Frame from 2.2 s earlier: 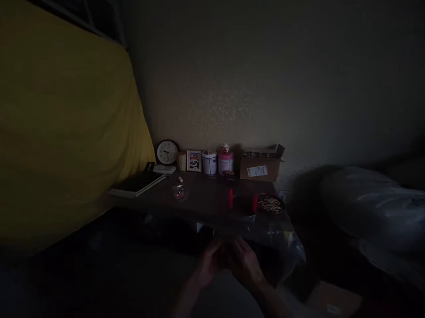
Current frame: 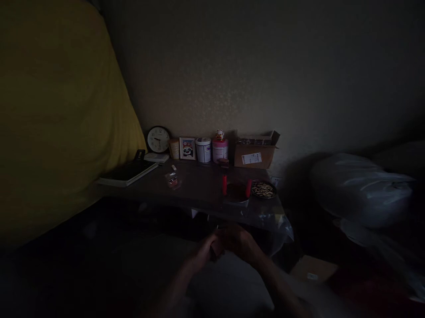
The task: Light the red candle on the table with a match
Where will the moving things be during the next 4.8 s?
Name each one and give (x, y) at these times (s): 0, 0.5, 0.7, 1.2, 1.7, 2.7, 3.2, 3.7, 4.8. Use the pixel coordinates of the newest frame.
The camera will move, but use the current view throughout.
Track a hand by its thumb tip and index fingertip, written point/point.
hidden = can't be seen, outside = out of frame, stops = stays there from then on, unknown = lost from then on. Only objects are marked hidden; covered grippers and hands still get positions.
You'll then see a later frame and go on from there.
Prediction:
small matchbox: (217, 247) (216, 239) (215, 237) (215, 236) (212, 237) (211, 236) (212, 236) (215, 232) (217, 231)
wooden match: hidden (242, 215) (230, 224) (229, 224) hidden hidden hidden hidden hidden
left hand: (218, 234)/(225, 235) (215, 231)/(222, 223) (213, 228)/(220, 224) (214, 226)/(221, 223) (212, 225)/(218, 224) (209, 225)/(213, 229) (210, 227)/(214, 228) unknown

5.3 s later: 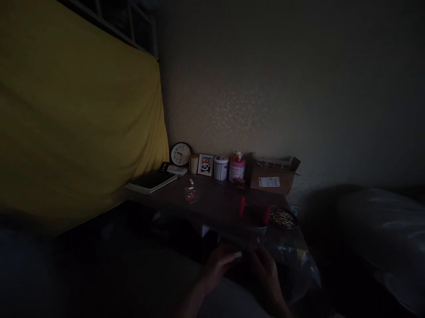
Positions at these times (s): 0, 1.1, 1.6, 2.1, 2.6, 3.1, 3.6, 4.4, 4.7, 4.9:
small matchbox: (235, 256) (232, 250) (232, 248) (231, 247) (231, 246) (232, 244) (238, 250) (242, 242) (239, 243) (237, 243)
left hand: (235, 254)/(239, 248) (233, 248)/(237, 244) (232, 246)/(235, 244) (231, 245)/(234, 244) (232, 245)/(235, 242) (232, 242)/(235, 242) (237, 238)/(236, 236) (241, 240)/(244, 235) stops
right hand: (251, 249)/(247, 251) (246, 254)/(242, 251) (244, 253)/(239, 248) (244, 252)/(239, 249) (244, 252)/(240, 247) (247, 250)/(242, 245) (256, 247)/(250, 241) (257, 245)/(253, 243) (253, 248)/(248, 244) (252, 248)/(247, 243)

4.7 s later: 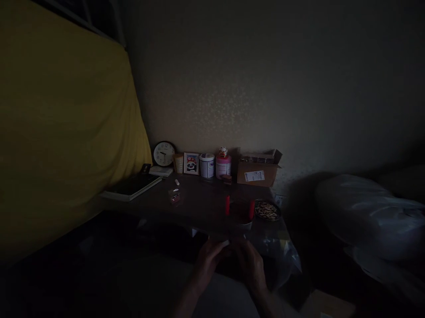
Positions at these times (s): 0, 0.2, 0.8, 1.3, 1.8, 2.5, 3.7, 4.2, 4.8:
small matchbox: (223, 245) (222, 245) (221, 243) (218, 242) (212, 228) (204, 223) stops
wooden match: hidden hidden (236, 242) (240, 237) (244, 228) (241, 227) (233, 198) (232, 194) (230, 195)
left hand: (224, 243)/(228, 236) (223, 243)/(227, 237) (222, 242)/(225, 237) (217, 241)/(220, 236) (211, 228)/(213, 224) (204, 222)/(205, 219) stops
right hand: (237, 247)/(233, 243) (236, 247)/(232, 243) (238, 246)/(232, 241) (244, 239)/(239, 235) (252, 233)/(249, 233) (247, 230)/(244, 229) (238, 202)/(239, 203) (238, 197)/(238, 199) (235, 196)/(235, 198)

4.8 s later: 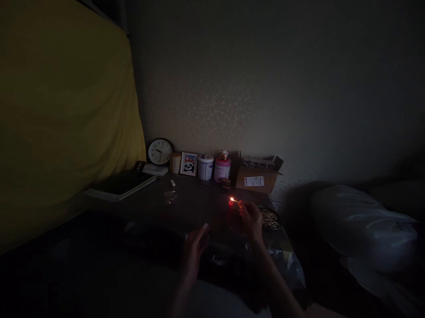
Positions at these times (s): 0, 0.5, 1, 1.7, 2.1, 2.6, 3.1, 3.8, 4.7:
small matchbox: (203, 230) (204, 229) (203, 229) (204, 230) (207, 231) (207, 232) (209, 233) (226, 253) (227, 259)
wooden match: (235, 201) (234, 201) (234, 202) (268, 204) (287, 229) (276, 223) hidden hidden hidden
left hand: (204, 229)/(206, 226) (204, 229)/(206, 226) (205, 228)/(206, 225) (205, 230)/(206, 228) (206, 231)/(207, 230) (207, 231)/(207, 230) (208, 232)/(209, 230) (228, 254)/(227, 249) (230, 260)/(227, 254)
right hand: (241, 203)/(240, 205) (240, 203)/(239, 205) (240, 205)/(238, 205) (272, 209)/(270, 215) (295, 235)/(289, 235) (276, 225)/(275, 226) (276, 227)/(273, 226) (234, 257)/(230, 253) (232, 263)/(229, 260)

